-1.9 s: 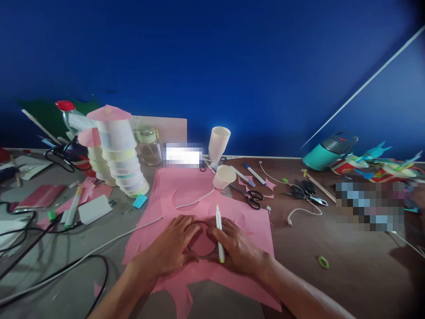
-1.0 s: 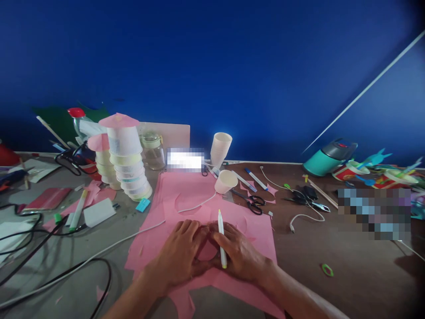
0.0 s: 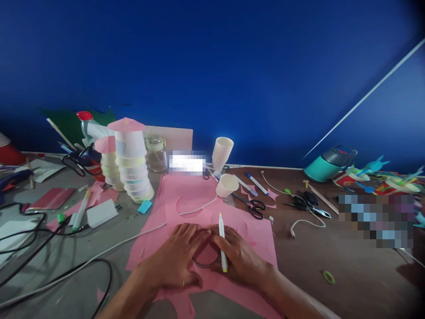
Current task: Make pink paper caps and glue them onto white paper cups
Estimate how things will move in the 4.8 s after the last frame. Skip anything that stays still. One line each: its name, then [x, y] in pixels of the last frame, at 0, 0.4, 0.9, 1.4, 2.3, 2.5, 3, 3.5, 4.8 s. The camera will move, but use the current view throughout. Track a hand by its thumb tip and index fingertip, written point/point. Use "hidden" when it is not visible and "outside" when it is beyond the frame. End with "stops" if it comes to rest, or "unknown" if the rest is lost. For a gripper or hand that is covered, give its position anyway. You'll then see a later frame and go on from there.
white marker with yellow end: [222, 243] [222, 243] [222, 243] [222, 242] [222, 241] [222, 241] [223, 241] [223, 241] [248, 216]
left hand: [202, 282]/[212, 233] [186, 263]/[210, 235] [194, 266]/[212, 230] [202, 264]/[213, 230] [207, 264]/[208, 235] [207, 261]/[208, 236] [219, 283]/[216, 240] [225, 293]/[220, 241] [235, 305]/[222, 244]
right hand: [210, 264]/[209, 242] [209, 265]/[207, 241] [208, 264]/[210, 246] [207, 264]/[213, 249] [210, 263]/[207, 238] [211, 264]/[207, 238] [212, 263]/[206, 237] [215, 257]/[206, 239] [253, 213]/[230, 209]

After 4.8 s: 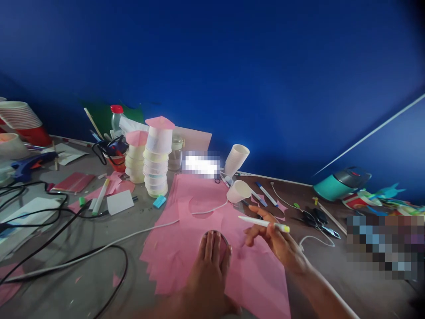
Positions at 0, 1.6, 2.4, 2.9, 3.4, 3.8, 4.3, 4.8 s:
white marker with yellow end: [264, 223] hidden [253, 249] [238, 249] [233, 250] stops
left hand: [242, 311]/[230, 248] [242, 288]/[233, 249] [243, 311]/[230, 247] [239, 305]/[228, 245] [222, 281]/[226, 244] [222, 268]/[225, 240] [218, 274]/[221, 235] [197, 261]/[219, 233]

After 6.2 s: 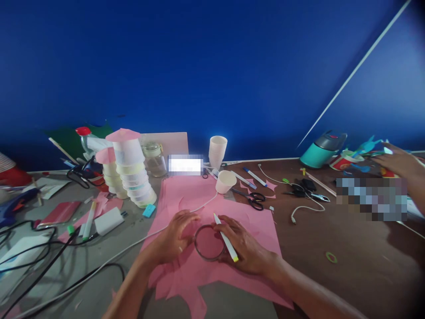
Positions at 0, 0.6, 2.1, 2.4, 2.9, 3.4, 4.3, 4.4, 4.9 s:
white marker with yellow end: [226, 237] [227, 239] [245, 227] [256, 262] [221, 302] [210, 300] [207, 300] [206, 298] [200, 279]
left hand: [192, 237]/[200, 219] [197, 232]/[200, 220] [210, 262]/[215, 232] [211, 263]/[216, 234] [213, 265]/[216, 233] [209, 255]/[216, 230] [213, 254]/[220, 232] [211, 255]/[219, 234] [210, 257]/[218, 241]
right hand: [219, 259]/[212, 231] [221, 256]/[213, 231] [236, 245]/[229, 219] [258, 260]/[238, 257] [218, 310]/[208, 303] [210, 302]/[198, 293] [206, 293]/[193, 284] [202, 297]/[193, 285] [203, 288]/[193, 280]

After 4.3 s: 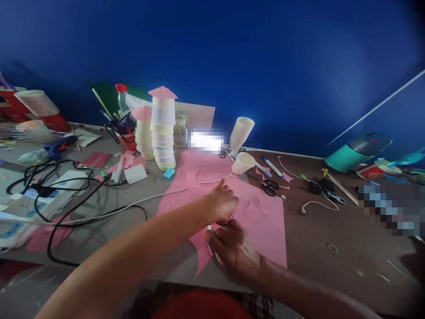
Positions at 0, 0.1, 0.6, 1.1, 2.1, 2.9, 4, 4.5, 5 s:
white marker with yellow end: [214, 246] [213, 245] [209, 232] [209, 229] [214, 234] [258, 228] [255, 241] [259, 211] [251, 214]
right hand: [214, 241]/[204, 233] [210, 244]/[203, 234] [211, 239]/[203, 232] [212, 234]/[202, 229] [214, 252]/[209, 238] [261, 234]/[251, 227] [257, 243]/[245, 238] [258, 210]/[248, 208] [250, 214]/[241, 212]

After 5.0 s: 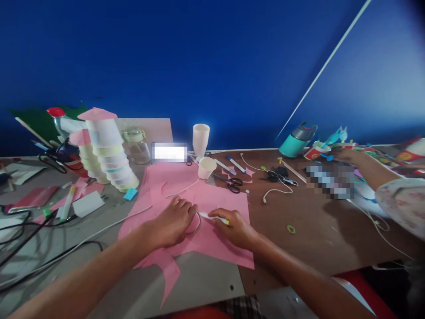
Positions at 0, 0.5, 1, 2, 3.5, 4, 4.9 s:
white marker with yellow end: [214, 219] [228, 197] [213, 181] [220, 175] [202, 173] stops
thin dark bangle ring: [189, 221] [188, 215] [200, 192] [213, 189] stops
pink paper piece with curved cutouts: [189, 215] [189, 215] [189, 215] [189, 215] [184, 202] [192, 211] [195, 201]
left hand: [182, 228]/[194, 213] [181, 225]/[194, 200] [188, 206]/[189, 178] [175, 208]/[177, 205] [163, 199]/[160, 200] [174, 201]/[173, 206] [142, 185]/[148, 186]
right hand: [214, 219]/[206, 219] [226, 205]/[218, 198] [209, 189]/[209, 180] [219, 186]/[215, 175] [214, 191]/[203, 192] [204, 203]/[198, 203] [214, 186]/[211, 187]

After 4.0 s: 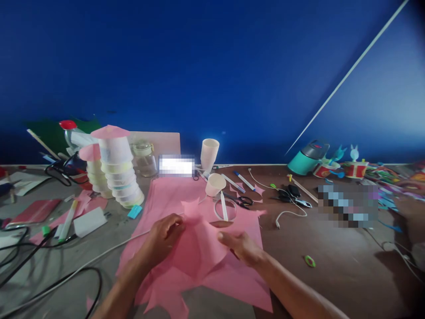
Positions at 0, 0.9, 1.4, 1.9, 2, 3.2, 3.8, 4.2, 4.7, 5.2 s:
pink paper piece with curved cutouts: [203, 237] [205, 223] [202, 214] [198, 213] [197, 214] [179, 203] [178, 203] [176, 203] [175, 204] [181, 207]
black-handled scissors: [240, 200] [240, 200] [240, 200] [240, 200] [240, 200] [237, 201] [238, 201] [242, 195] [226, 220] [207, 216]
left hand: [183, 224]/[182, 229] [150, 205]/[156, 204] [187, 225]/[197, 212] [193, 226]/[191, 236] [193, 225]/[191, 235] [179, 213]/[180, 222] [176, 211]/[180, 220] [177, 212]/[178, 222] [175, 211]/[179, 222] [183, 216]/[182, 225]
right hand: [218, 233]/[210, 228] [227, 209]/[222, 208] [229, 207]/[219, 204] [230, 211]/[215, 210] [230, 211]/[215, 210] [241, 198]/[236, 194] [243, 203]/[236, 196] [251, 201]/[244, 192] [232, 227]/[218, 219] [207, 213]/[201, 216]

